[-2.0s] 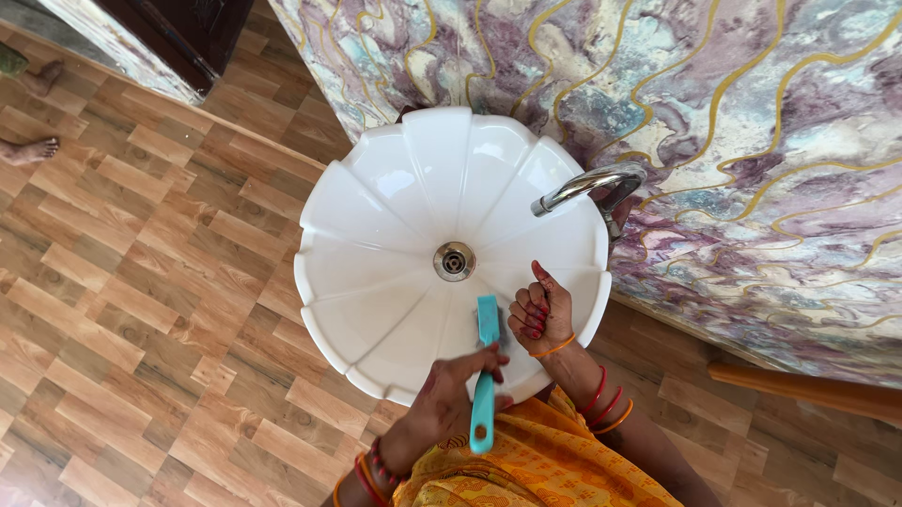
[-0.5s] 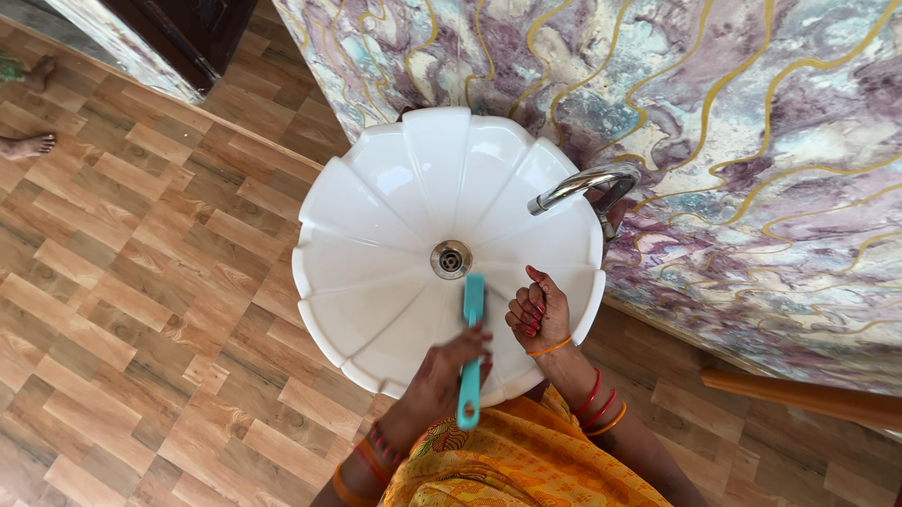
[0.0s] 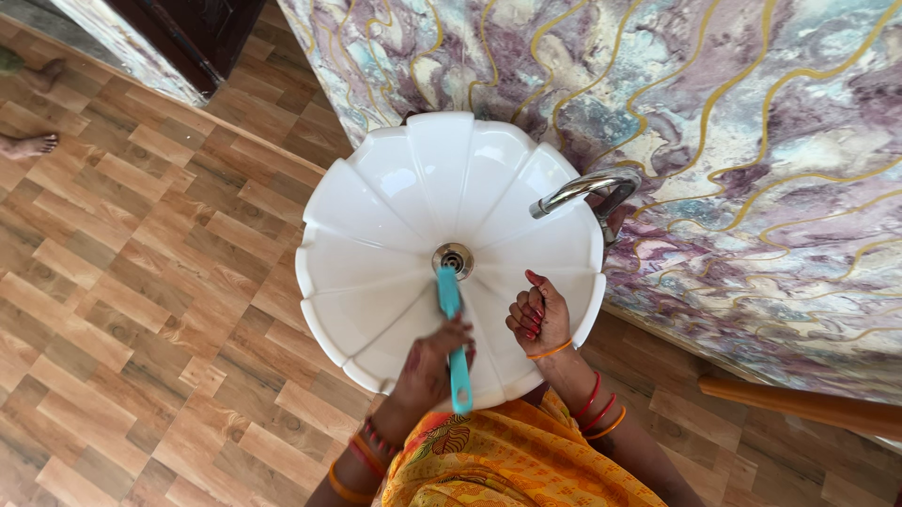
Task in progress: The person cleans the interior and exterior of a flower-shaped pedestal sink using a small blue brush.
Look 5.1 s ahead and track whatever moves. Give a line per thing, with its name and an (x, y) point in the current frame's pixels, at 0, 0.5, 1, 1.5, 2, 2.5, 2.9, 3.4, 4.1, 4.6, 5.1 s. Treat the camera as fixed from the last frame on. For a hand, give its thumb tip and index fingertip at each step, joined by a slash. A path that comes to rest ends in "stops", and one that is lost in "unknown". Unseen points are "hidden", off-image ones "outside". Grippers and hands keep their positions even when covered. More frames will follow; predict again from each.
small blue scrub brush: (455, 339) (444, 335) (451, 328) (457, 332) (455, 341) (468, 330) (482, 324) (480, 310) (495, 337) (486, 317) (497, 318)
left hand: (476, 350)/(465, 339) (461, 349)/(455, 335) (469, 341)/(464, 330) (473, 346)/(468, 332) (475, 355)/(470, 340) (497, 354)/(487, 329) (509, 358)/(507, 329) (501, 357)/(507, 327) (454, 316)/(478, 305) (515, 341)/(497, 343) (528, 377)/(494, 347)
right hand: (536, 275)/(546, 314) (531, 277)/(545, 314) (533, 279)/(541, 313) (526, 281)/(539, 319) (502, 300)/(493, 279) (458, 408)/(451, 359) (473, 376)/(447, 355) (487, 359)/(446, 346) (483, 405)/(447, 404) (483, 402)/(454, 397) (477, 396)/(454, 389)

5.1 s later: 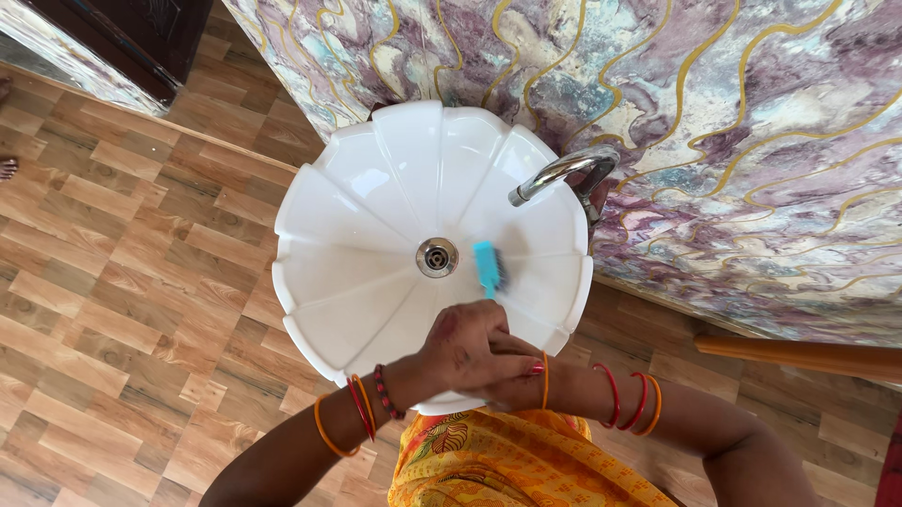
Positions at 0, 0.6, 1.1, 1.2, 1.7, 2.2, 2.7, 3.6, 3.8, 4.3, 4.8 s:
small blue scrub brush: (495, 310) (484, 306) (496, 308) (496, 307) (481, 332) (478, 313) (481, 332) (491, 342) (487, 318) (488, 324) (491, 310)
left hand: (530, 370)/(493, 341) (458, 326)/(486, 303) (504, 348)/(516, 320) (505, 346)/(516, 318) (497, 368)/(504, 332) (483, 339)/(487, 301) (490, 356)/(493, 323) (500, 371)/(496, 330) (497, 355)/(495, 307) (498, 356)/(496, 311) (505, 340)/(498, 299)
right hand: (481, 390)/(457, 385) (477, 365)/(438, 369) (469, 353)/(420, 356) (482, 357)/(434, 346) (488, 420)/(447, 357) (529, 253)/(484, 241) (546, 230)/(505, 202) (519, 193)/(533, 249) (525, 203)/(519, 243) (534, 219)/(541, 263) (523, 213)/(541, 260)

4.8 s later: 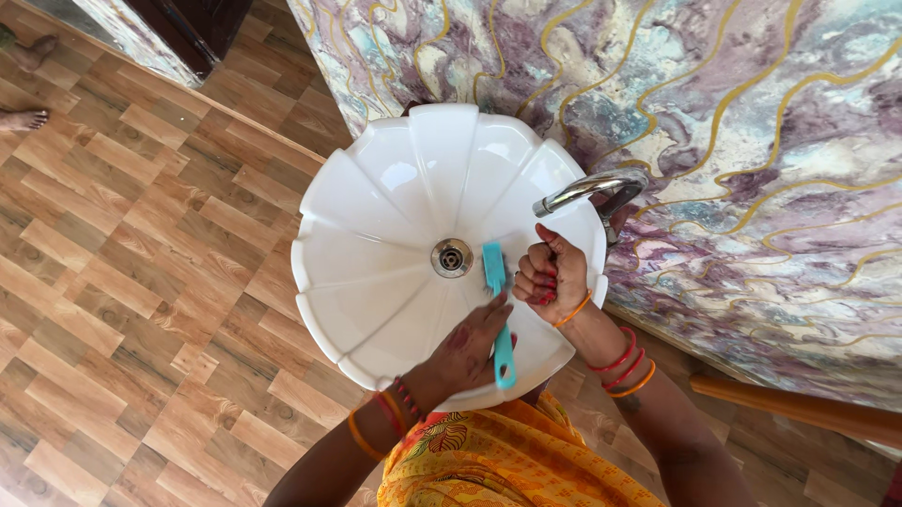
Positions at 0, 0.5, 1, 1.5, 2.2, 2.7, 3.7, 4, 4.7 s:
small blue scrub brush: (500, 315) (505, 319) (496, 320) (501, 316) (493, 350) (478, 348) (472, 353) (473, 325) (479, 355)
left hand: (510, 346)/(509, 305) (523, 348)/(509, 307) (510, 349)/(494, 308) (510, 361)/(503, 310) (508, 385)/(507, 334) (494, 379)/(487, 334) (485, 382)/(480, 340) (490, 348)/(480, 307) (499, 398)/(496, 343)
right hand: (544, 223)/(556, 271) (548, 231)/(561, 282) (512, 317)/(525, 324) (516, 343)/(540, 349) (493, 327)/(471, 312) (515, 327)/(473, 289) (509, 333)/(514, 323) (523, 352)/(520, 341) (490, 394)/(498, 384)

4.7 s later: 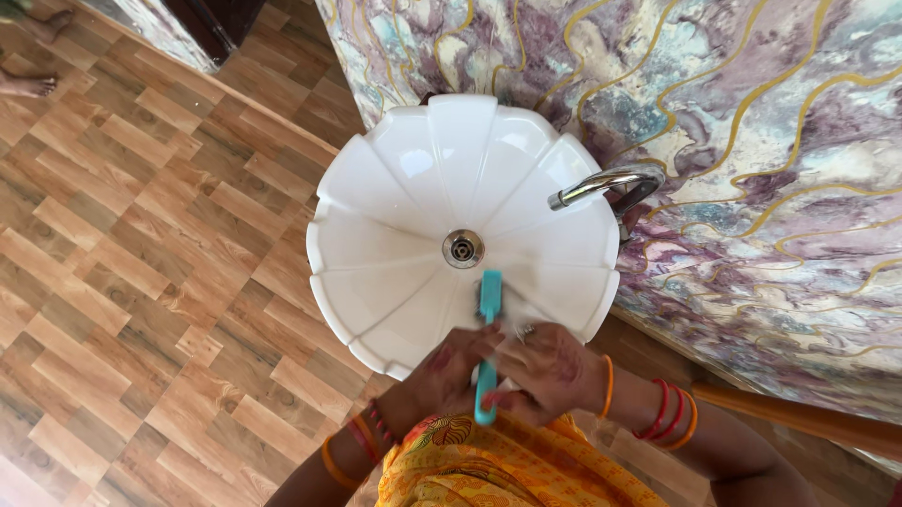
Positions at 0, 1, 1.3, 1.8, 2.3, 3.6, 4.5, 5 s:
small blue scrub brush: (488, 348) (490, 324) (476, 365) (456, 364) (431, 336) (441, 357) (447, 361) (493, 344)
left hand: (505, 391)/(505, 337) (494, 362)/(494, 316) (485, 397)/(485, 356) (470, 383)/(465, 357) (439, 355)/(439, 327) (452, 378)/(449, 349) (458, 383)/(452, 355) (495, 366)/(502, 343)
right hand: (497, 386)/(505, 377) (502, 352)/(517, 354) (507, 330)/(479, 300) (497, 337)/(521, 337) (465, 360)/(460, 315) (485, 342)/(486, 309) (614, 290)/(611, 238) (780, 341)/(810, 275)

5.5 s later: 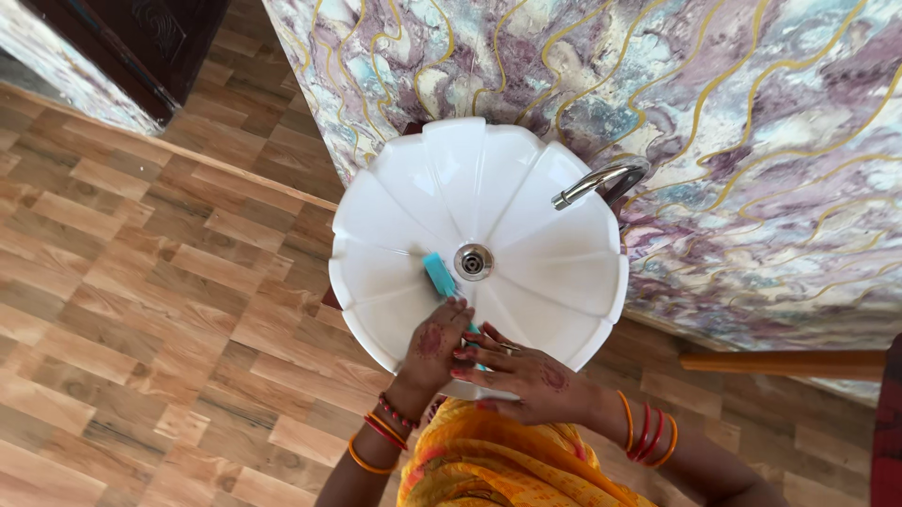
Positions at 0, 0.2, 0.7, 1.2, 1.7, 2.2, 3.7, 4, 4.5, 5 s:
small blue scrub brush: (459, 313) (474, 371) (496, 354) (504, 332) (513, 342) (514, 360) (468, 339) (496, 346) (518, 330) (516, 307)
left hand: (469, 339)/(469, 310) (478, 399)/(480, 356) (500, 396)/(491, 342) (522, 364)/(506, 322) (533, 357)/(521, 332) (529, 383)/(522, 352) (482, 365)/(470, 330) (501, 365)/(496, 333) (523, 362)/(508, 324) (529, 339)/(513, 305)
right hand: (483, 407)/(450, 378) (492, 429)/(465, 414) (493, 411)/(475, 396) (523, 403)/(514, 379) (531, 339)/(551, 353) (522, 324)/(551, 344) (502, 370)/(495, 358) (495, 378)/(494, 368) (507, 357)/(534, 363) (504, 340)/(540, 348)

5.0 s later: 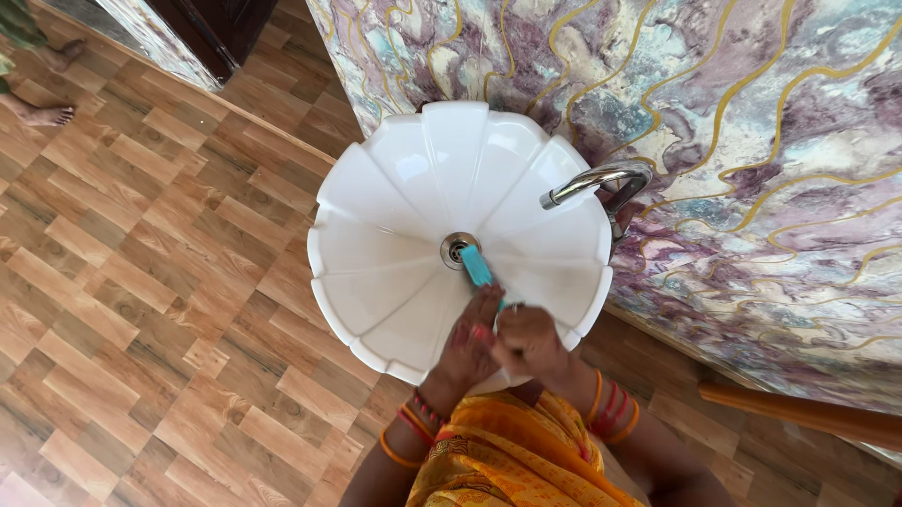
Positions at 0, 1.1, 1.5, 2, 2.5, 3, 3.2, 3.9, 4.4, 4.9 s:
small blue scrub brush: (502, 303) (538, 293) (538, 301) (522, 310) (499, 305) (473, 299) (466, 346) (460, 321) (469, 338) (464, 335)
left hand: (513, 339)/(501, 301) (518, 334)/(542, 302) (529, 341)/(541, 309) (528, 351)/(523, 308) (509, 341)/(522, 322) (503, 325)/(492, 299) (490, 359)/(486, 336) (466, 335)/(469, 319) (479, 358)/(476, 338) (479, 356)/(469, 328)
right hand: (479, 335)/(516, 351) (505, 341)/(534, 354) (505, 345)/(542, 355) (507, 368)/(518, 361) (497, 348)/(513, 358) (481, 326)/(492, 339) (490, 348)/(498, 359) (531, 264)/(553, 302) (525, 259)/(527, 285) (502, 365)/(480, 345)

